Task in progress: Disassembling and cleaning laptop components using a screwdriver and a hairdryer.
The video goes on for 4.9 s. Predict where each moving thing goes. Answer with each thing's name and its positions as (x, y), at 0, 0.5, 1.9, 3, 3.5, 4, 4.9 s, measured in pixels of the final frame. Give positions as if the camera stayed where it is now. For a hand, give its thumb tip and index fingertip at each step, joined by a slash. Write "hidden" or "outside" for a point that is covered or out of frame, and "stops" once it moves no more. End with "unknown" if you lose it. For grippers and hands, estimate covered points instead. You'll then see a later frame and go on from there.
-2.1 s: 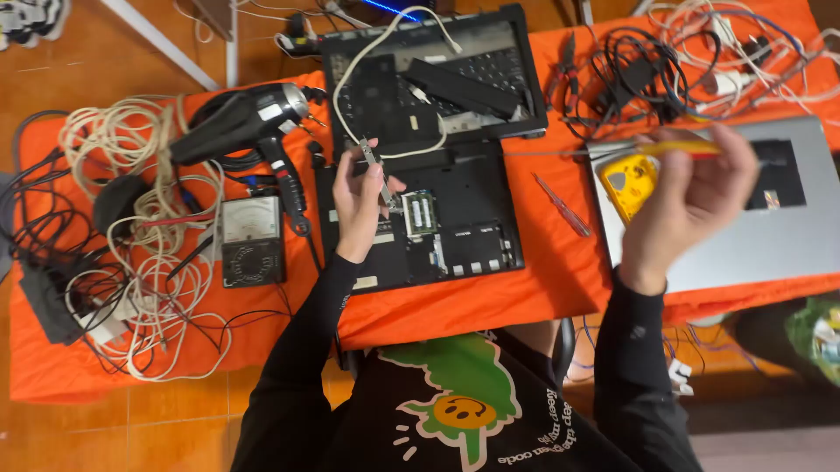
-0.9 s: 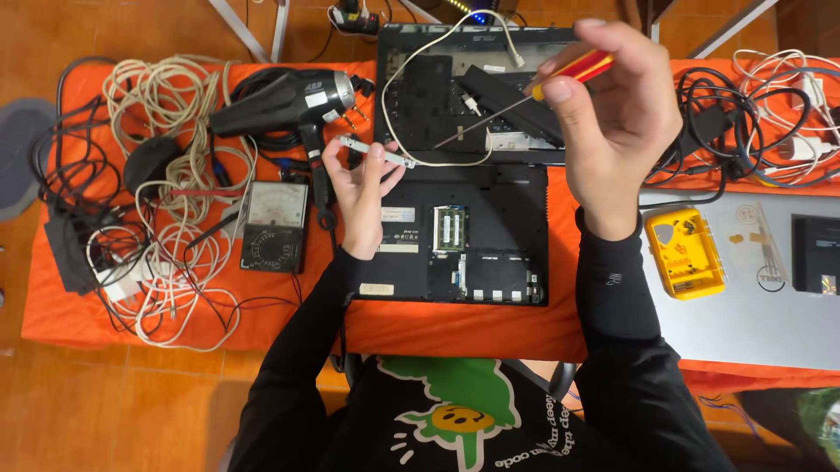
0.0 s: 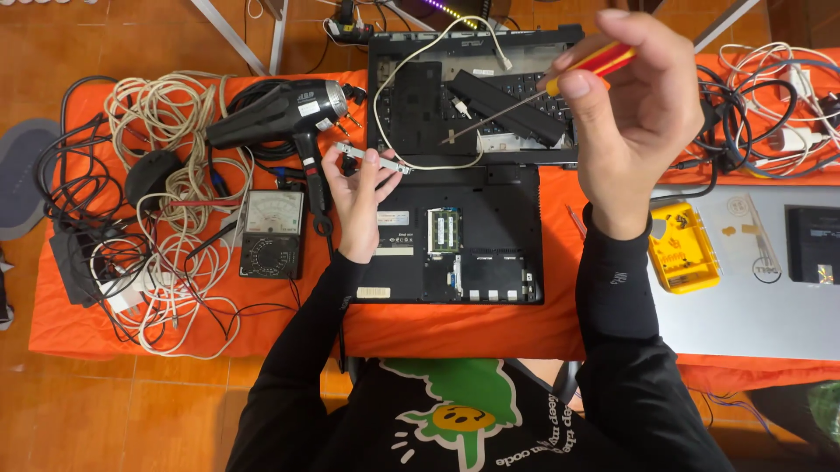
red and yellow screwdriver: (549, 89) (554, 89) (559, 94) (562, 99) (557, 107) (561, 98) (557, 100)
right hand: (569, 68)/(609, 29) (571, 69)/(613, 29) (576, 76)/(615, 29) (577, 84)/(614, 42) (572, 93)/(612, 46) (575, 76)/(611, 39) (574, 82)/(612, 37)

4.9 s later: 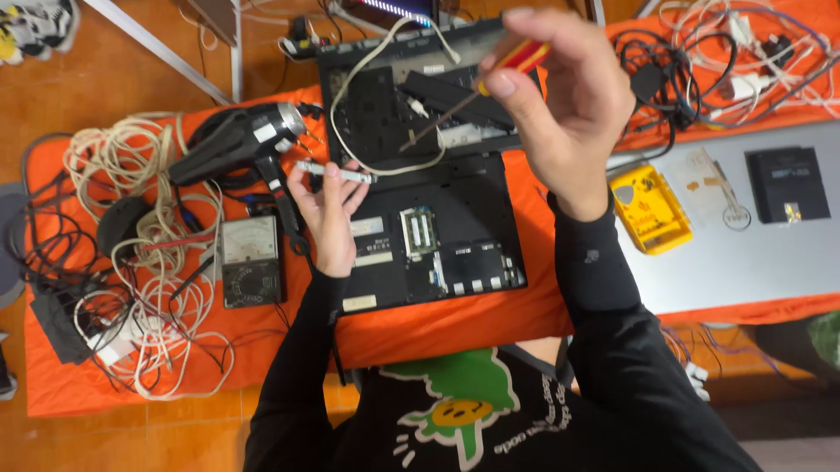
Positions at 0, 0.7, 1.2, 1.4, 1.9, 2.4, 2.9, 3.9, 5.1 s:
red and yellow screwdriver: (483, 89) (502, 95) (502, 98) (487, 88) (488, 93) (498, 93) (506, 87) (496, 89) (486, 91)
left hand: (328, 171)/(313, 159) (340, 172)/(322, 157) (338, 173)/(319, 158) (328, 168)/(311, 155) (333, 168)/(317, 155) (332, 166)/(317, 152) (336, 156)/(317, 141) (331, 162)/(315, 149) (331, 172)/(313, 159)
right hand: (496, 70)/(523, 22) (508, 79)/(536, 31) (511, 79)/(541, 40) (496, 74)/(525, 35) (500, 78)/(526, 37) (508, 80)/(536, 44) (521, 69)/(552, 33) (504, 77)/(530, 37) (490, 81)/(510, 32)

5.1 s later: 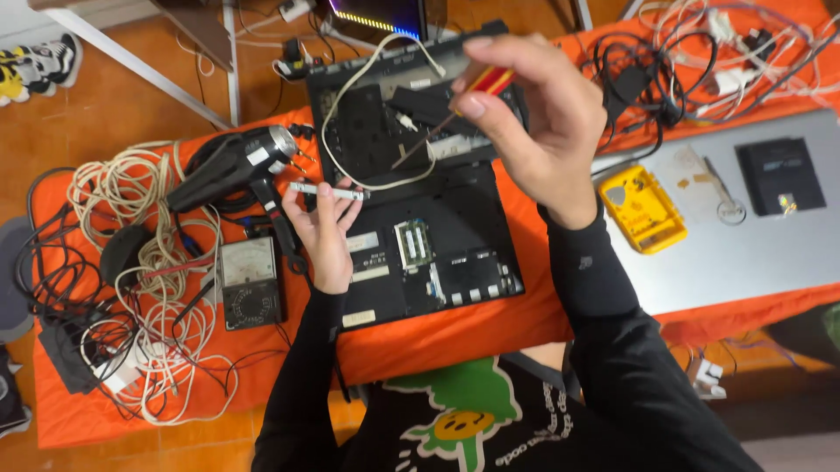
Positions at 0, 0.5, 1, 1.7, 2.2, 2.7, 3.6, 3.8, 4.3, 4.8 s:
red and yellow screwdriver: (461, 106) (463, 108) (464, 110) (462, 113) (464, 124) (466, 126) (467, 120) (465, 133) (468, 123) (461, 132)
hard drive in metal caddy: (327, 191) (330, 193) (324, 193) (326, 191) (330, 196) (327, 197) (328, 190) (330, 207) (331, 198) (330, 208)
left hand: (322, 189)/(305, 177) (326, 191)/(313, 180) (320, 192)/(304, 179) (321, 192)/(303, 177) (326, 194)/(307, 180) (324, 196)/(306, 184) (324, 190)/(309, 177) (328, 205)/(311, 193) (327, 197)/(311, 184) (327, 208)/(310, 195)
right hand: (464, 96)/(478, 50) (470, 98)/(487, 58) (465, 105)/(482, 62) (465, 108)/(480, 59) (467, 115)/(482, 67) (472, 118)/(487, 78) (473, 107)/(490, 71) (468, 126)/(483, 84) (474, 120)/(488, 80) (465, 125)/(479, 86)

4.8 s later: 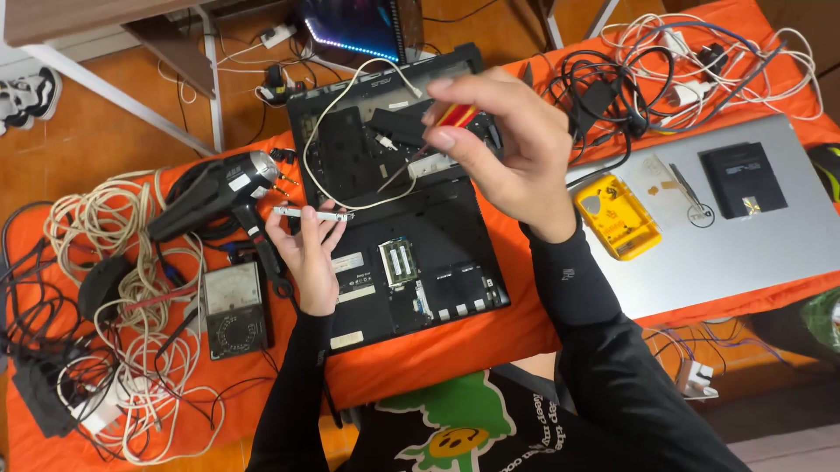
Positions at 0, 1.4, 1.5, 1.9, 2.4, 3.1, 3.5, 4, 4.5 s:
red and yellow screwdriver: (429, 135) (429, 135) (426, 139) (427, 130) (364, 174) (352, 178) (351, 177) (339, 208) (327, 201)
hard drive in metal caddy: (311, 214) (313, 208) (314, 213) (312, 202) (322, 204) (328, 205) (329, 207) (334, 212) (335, 210)
left hand: (308, 214)/(290, 202) (309, 209)/(289, 196) (309, 213)/(291, 200) (309, 202)/(290, 187) (317, 201)/(294, 175) (326, 205)/(305, 180) (328, 205)/(307, 181) (334, 207)/(312, 183) (340, 200)/(316, 181)
right hand: (433, 128)/(443, 89) (431, 132)/(439, 88) (429, 133)/(435, 91) (435, 125)/(446, 83) (369, 163)/(374, 134) (360, 175)/(354, 145) (358, 171)/(350, 141) (326, 208)/(328, 189) (324, 202)/(316, 194)

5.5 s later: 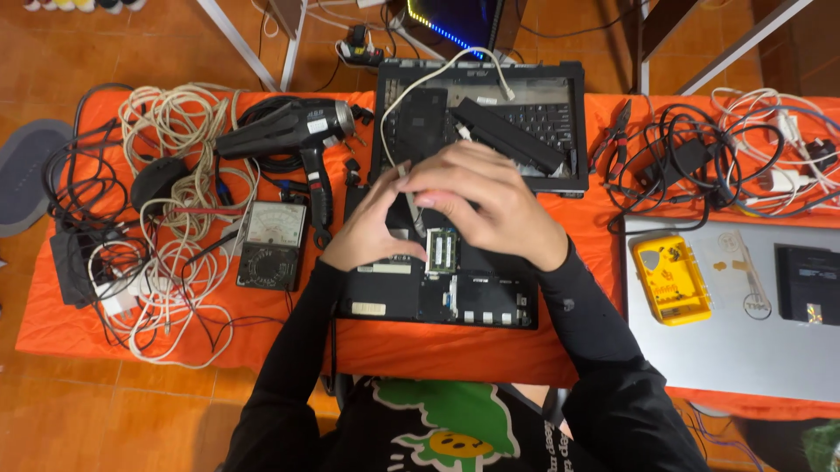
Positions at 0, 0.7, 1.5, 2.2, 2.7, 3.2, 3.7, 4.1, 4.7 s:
red and yellow screwdriver: (417, 197) (422, 191) (419, 215) (422, 203) (422, 202) (425, 197) (429, 191) (433, 180) (436, 185)
left hand: (428, 256)/(418, 169) (434, 247)/(416, 176) (435, 243)/(414, 180) (435, 244)/(403, 176) (434, 246)/(406, 181) (435, 246)/(403, 175) (433, 244)/(404, 188) stops
right hand: (419, 202)/(411, 188) (417, 203)/(399, 181) (419, 220)/(402, 198) (416, 216)/(407, 183) (416, 209)/(413, 181) (418, 203)/(410, 173) (423, 198)/(418, 167) (428, 187)/(422, 156) (432, 186)/(427, 156)

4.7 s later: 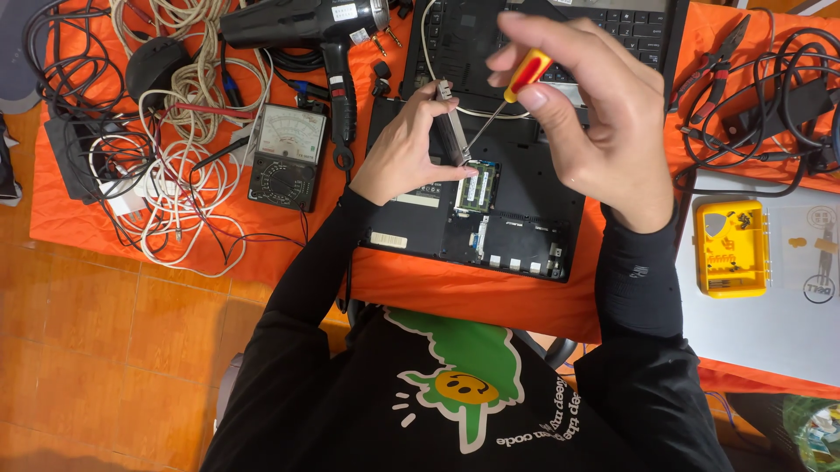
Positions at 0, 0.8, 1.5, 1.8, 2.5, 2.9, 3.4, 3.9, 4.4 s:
red and yellow screwdriver: (511, 94) (505, 102) (518, 86) (525, 84) (525, 90) (524, 88) (554, 82) (813, 114) outside
right hand: (505, 94)/(508, 48) (501, 106)/(501, 46) (531, 76)/(527, 18) (540, 71)/(539, 16) (537, 79)/(536, 22) (536, 77)/(538, 18) (574, 66)/(588, 10) outside outside

